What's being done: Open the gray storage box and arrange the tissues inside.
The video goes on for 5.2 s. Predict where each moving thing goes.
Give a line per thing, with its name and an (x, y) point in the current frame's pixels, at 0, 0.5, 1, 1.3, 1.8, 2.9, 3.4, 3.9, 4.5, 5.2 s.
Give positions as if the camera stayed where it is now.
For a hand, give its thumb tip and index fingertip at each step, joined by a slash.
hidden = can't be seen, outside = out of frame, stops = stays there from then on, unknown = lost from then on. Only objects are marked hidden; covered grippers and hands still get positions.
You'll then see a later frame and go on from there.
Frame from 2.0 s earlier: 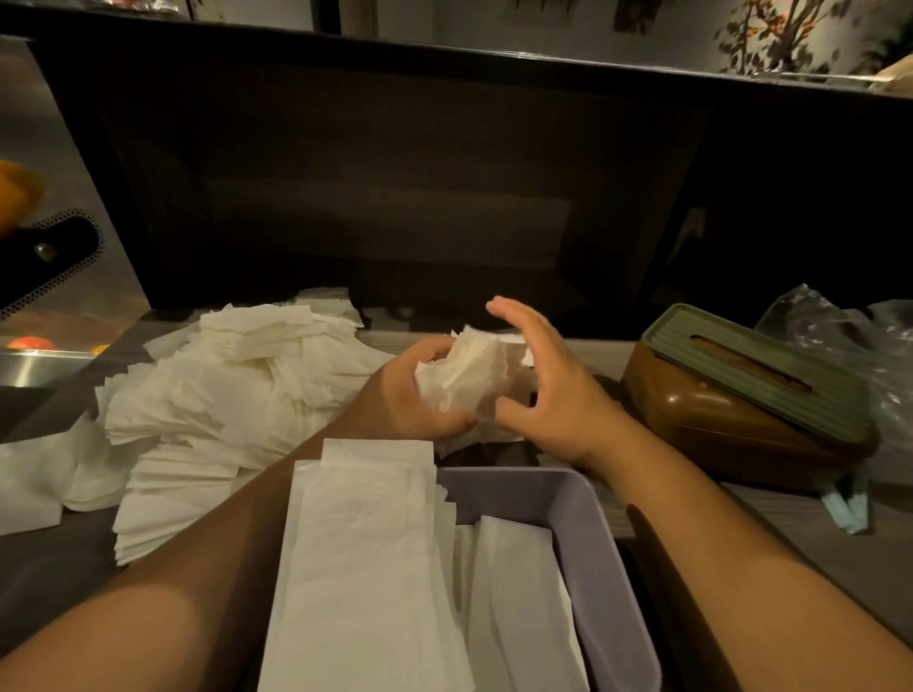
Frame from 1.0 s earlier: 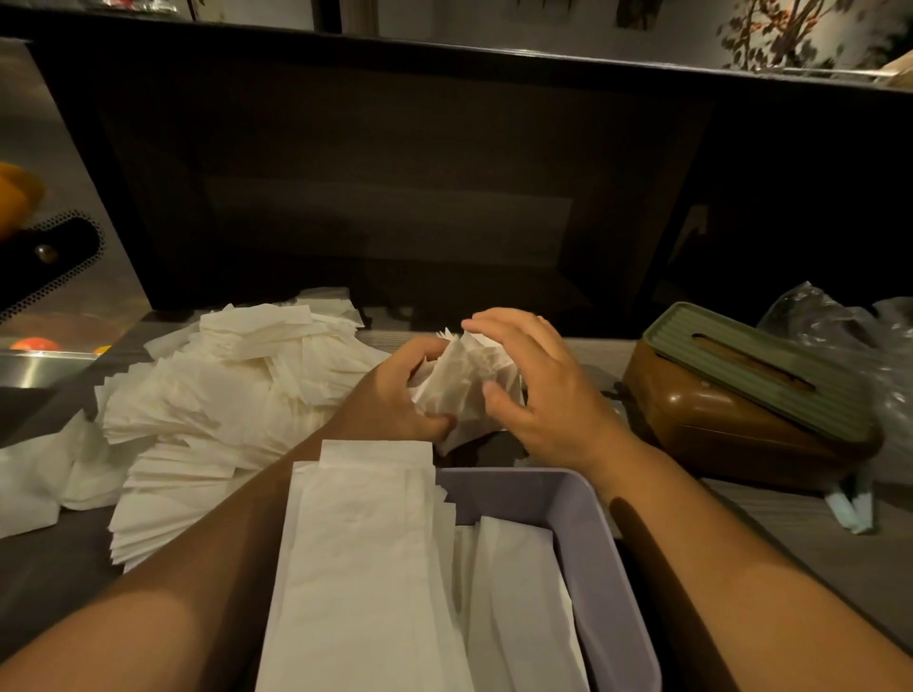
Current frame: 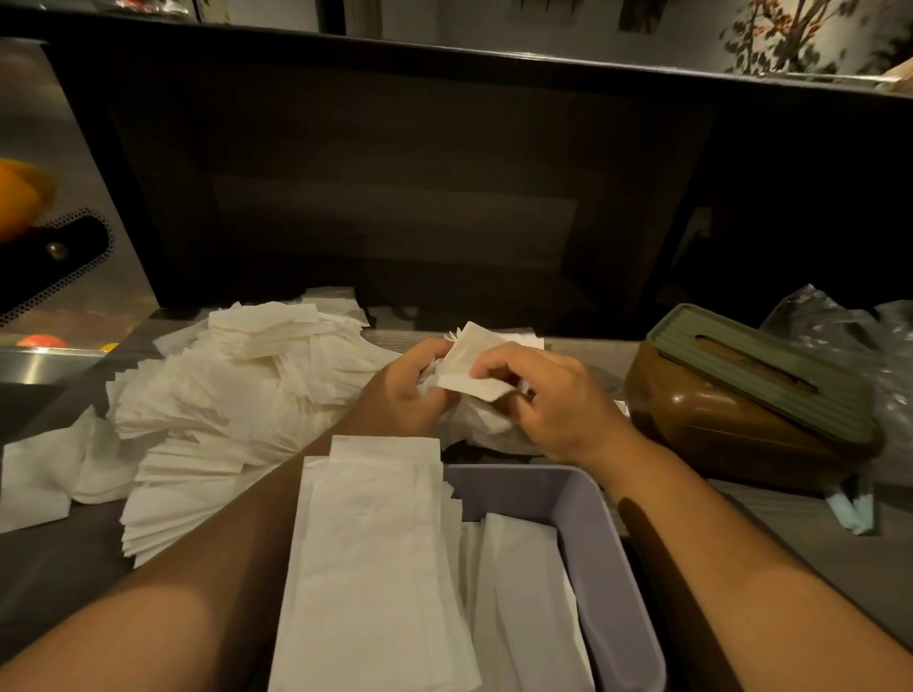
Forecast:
bundle of white folded tissues: (478, 378) (480, 385) (473, 383) (485, 382) (480, 381) (488, 394) (497, 388) (492, 393) (464, 377) (477, 384)
left hand: (465, 378)/(467, 349) (474, 418)/(461, 338) (478, 404)/(467, 349) (470, 402)/(463, 344) (475, 403)/(464, 345) (496, 427)/(481, 345) (492, 423)/(472, 331) (480, 404)/(469, 342) (454, 374)/(430, 331) (488, 393)/(452, 335)
right hand: (480, 400)/(469, 371) (491, 402)/(488, 367) (492, 422)/(489, 400) (523, 372)/(520, 367) (512, 400)/(506, 385) (525, 356)/(513, 341) (544, 334)/(524, 327) (590, 297)/(584, 296) (579, 324)/(572, 316) (507, 357)/(512, 341)

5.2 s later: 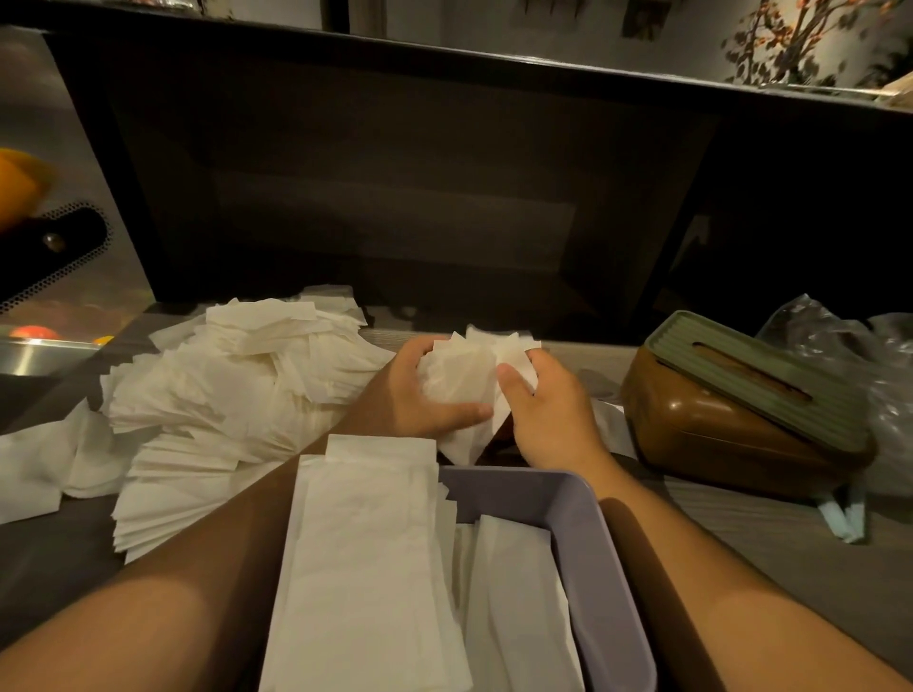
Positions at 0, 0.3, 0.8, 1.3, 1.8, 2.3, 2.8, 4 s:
bundle of white folded tissues: (474, 385) (474, 389) (471, 392) (505, 329) (433, 358) (455, 365) (463, 370) (442, 361)
left hand: (485, 395)/(450, 336) (479, 417)/(465, 340) (484, 427)/(476, 350) (490, 387)/(494, 408) (431, 338)/(435, 335) (452, 374)/(462, 341) (442, 348)/(440, 352) (463, 374)/(453, 355)
right hand: (504, 360)/(509, 344) (499, 388)/(514, 317) (472, 425)/(477, 336) (495, 355)/(540, 312) (483, 347)/(498, 319) (502, 349)/(499, 338) (532, 332)/(533, 317) (578, 312)/(583, 300)

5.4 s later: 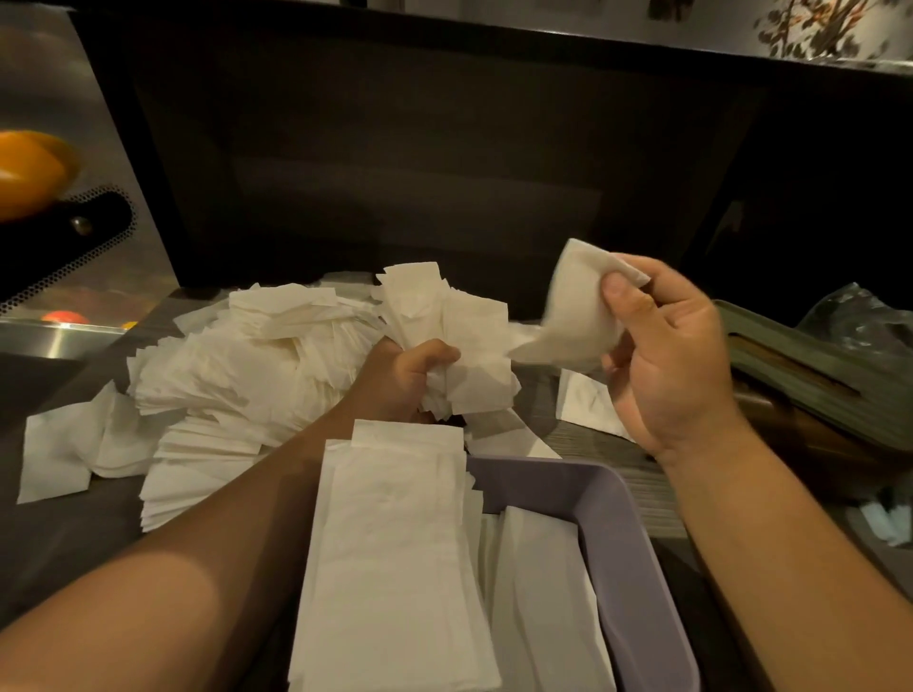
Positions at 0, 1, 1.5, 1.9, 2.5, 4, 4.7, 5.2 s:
bundle of white folded tissues: (451, 340) (488, 350) (493, 352) (496, 343) (474, 357) (489, 355) (502, 368) (503, 368)
left hand: (452, 344)/(456, 354) (492, 366)/(483, 324) (488, 341)/(479, 321) (491, 348)/(485, 323) (455, 314)/(468, 322) (484, 397)/(484, 359) (513, 406)/(488, 325) (500, 415)/(485, 323)
right hand: (599, 281)/(599, 262) (549, 321)/(546, 306) (563, 314)/(553, 302) (590, 309)/(571, 298) (497, 354)/(515, 341) (500, 354)/(511, 311) (493, 402)/(515, 312) (510, 395)/(526, 309)

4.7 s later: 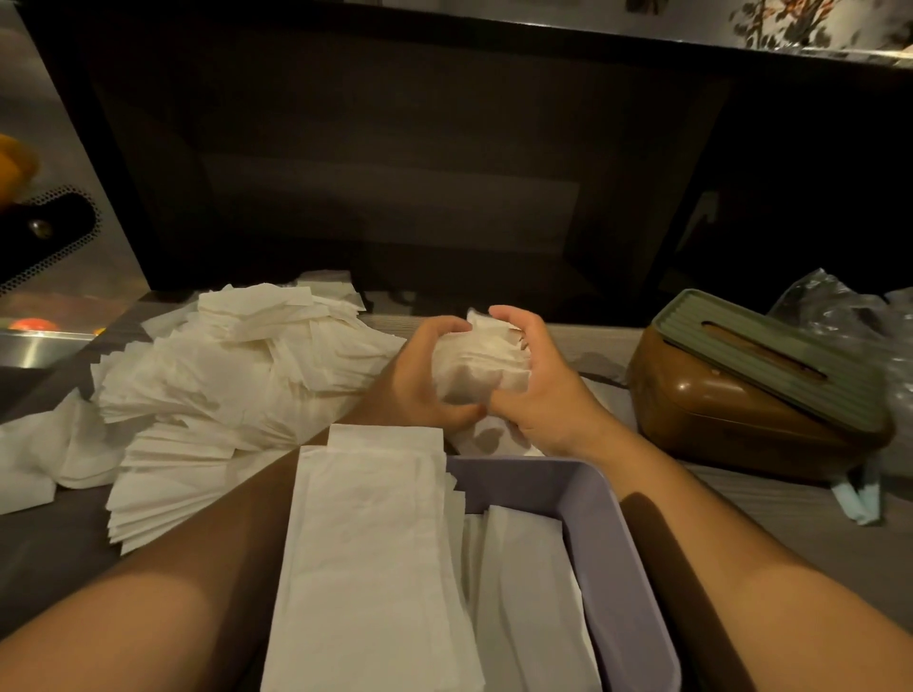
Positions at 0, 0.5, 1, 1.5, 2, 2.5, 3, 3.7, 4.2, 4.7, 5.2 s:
bundle of white folded tissues: (479, 362) (481, 362) (482, 365) (475, 363) (480, 375) (492, 347) (450, 356) (403, 332) (402, 332) (400, 332) (444, 345)
loose white tissue: (495, 441) (495, 441) (495, 441) (495, 441) (495, 441) (495, 441) (495, 441) (541, 420) (539, 393) (510, 356) (469, 344)
left hand: (492, 400)/(464, 320) (479, 410)/(462, 318) (475, 394)/(465, 321) (483, 386)/(451, 306) (478, 398)/(462, 321) (456, 336)/(442, 304) (465, 360)/(492, 341) (412, 323)/(425, 317) (415, 321)/(430, 314) (415, 320)/(425, 314) (419, 291)/(450, 302)
right hand: (471, 397)/(491, 307) (489, 389)/(502, 303) (487, 388)/(505, 302) (487, 378)/(496, 307) (488, 398)/(494, 324) (520, 350)/(546, 283) (446, 348)/(430, 245) (532, 399)/(537, 388) (545, 383)/(534, 356) (500, 353)/(503, 331) (470, 331)/(479, 294)

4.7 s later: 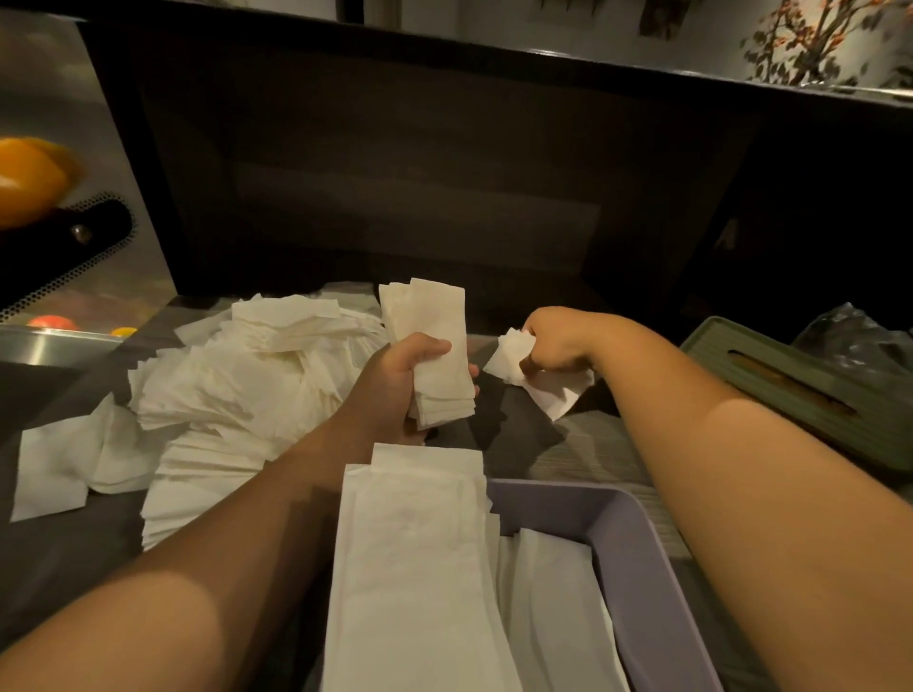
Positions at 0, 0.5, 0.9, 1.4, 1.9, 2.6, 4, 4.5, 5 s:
bundle of white folded tissues: (431, 350) (477, 364) (480, 371) (481, 369) (479, 376) (478, 371) (475, 370) (482, 370) (476, 375)
loose white tissue: (539, 378) (520, 372) hidden hidden hidden hidden hidden hidden hidden
left hand: (447, 338)/(454, 332) (457, 311)/(483, 322) (480, 355)/(482, 333) (502, 345)/(483, 321) (493, 382)/(507, 346) (471, 357)/(486, 338) (476, 381)/(477, 336) (473, 366)/(478, 334) (457, 351)/(466, 333)
right hand: (523, 372)/(526, 350) (504, 352)/(512, 316) (509, 363)/(510, 337) (518, 352)/(534, 326) (516, 355)/(522, 316) (537, 349)/(532, 333) (516, 352)/(516, 347) (531, 352)/(522, 340) (523, 356)/(512, 346)

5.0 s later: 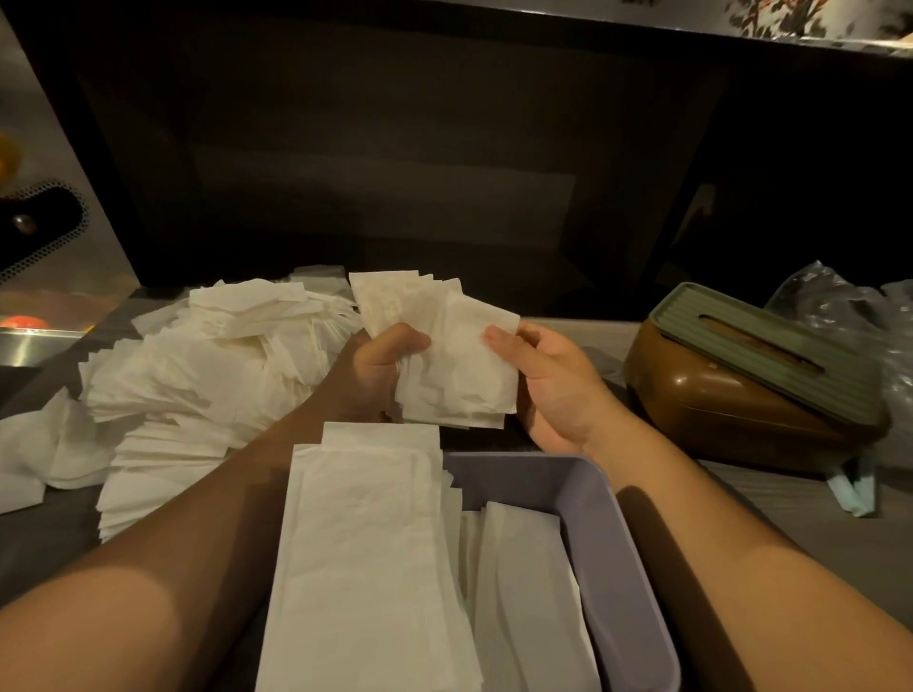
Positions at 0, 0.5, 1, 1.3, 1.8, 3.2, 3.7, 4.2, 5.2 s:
bundle of white folded tissues: (442, 351) (423, 346) (460, 351) (455, 355) (454, 340) (471, 360) (454, 355) (472, 364) (470, 360)
left hand: (422, 328)/(429, 308) (425, 304)/(421, 307) (443, 360)/(450, 316) (449, 338)/(440, 306) (439, 345)/(439, 308) (460, 383)/(440, 300) (475, 385)/(451, 306) (486, 397)/(459, 311) (482, 390)/(462, 318)
right hand: (489, 329)/(479, 320) (548, 295)/(539, 281) (514, 318)/(516, 301) (498, 333)/(492, 315) (524, 316)/(518, 297) (490, 382)/(492, 310) (465, 402)/(424, 342) (496, 384)/(499, 291) (481, 386)/(501, 291)

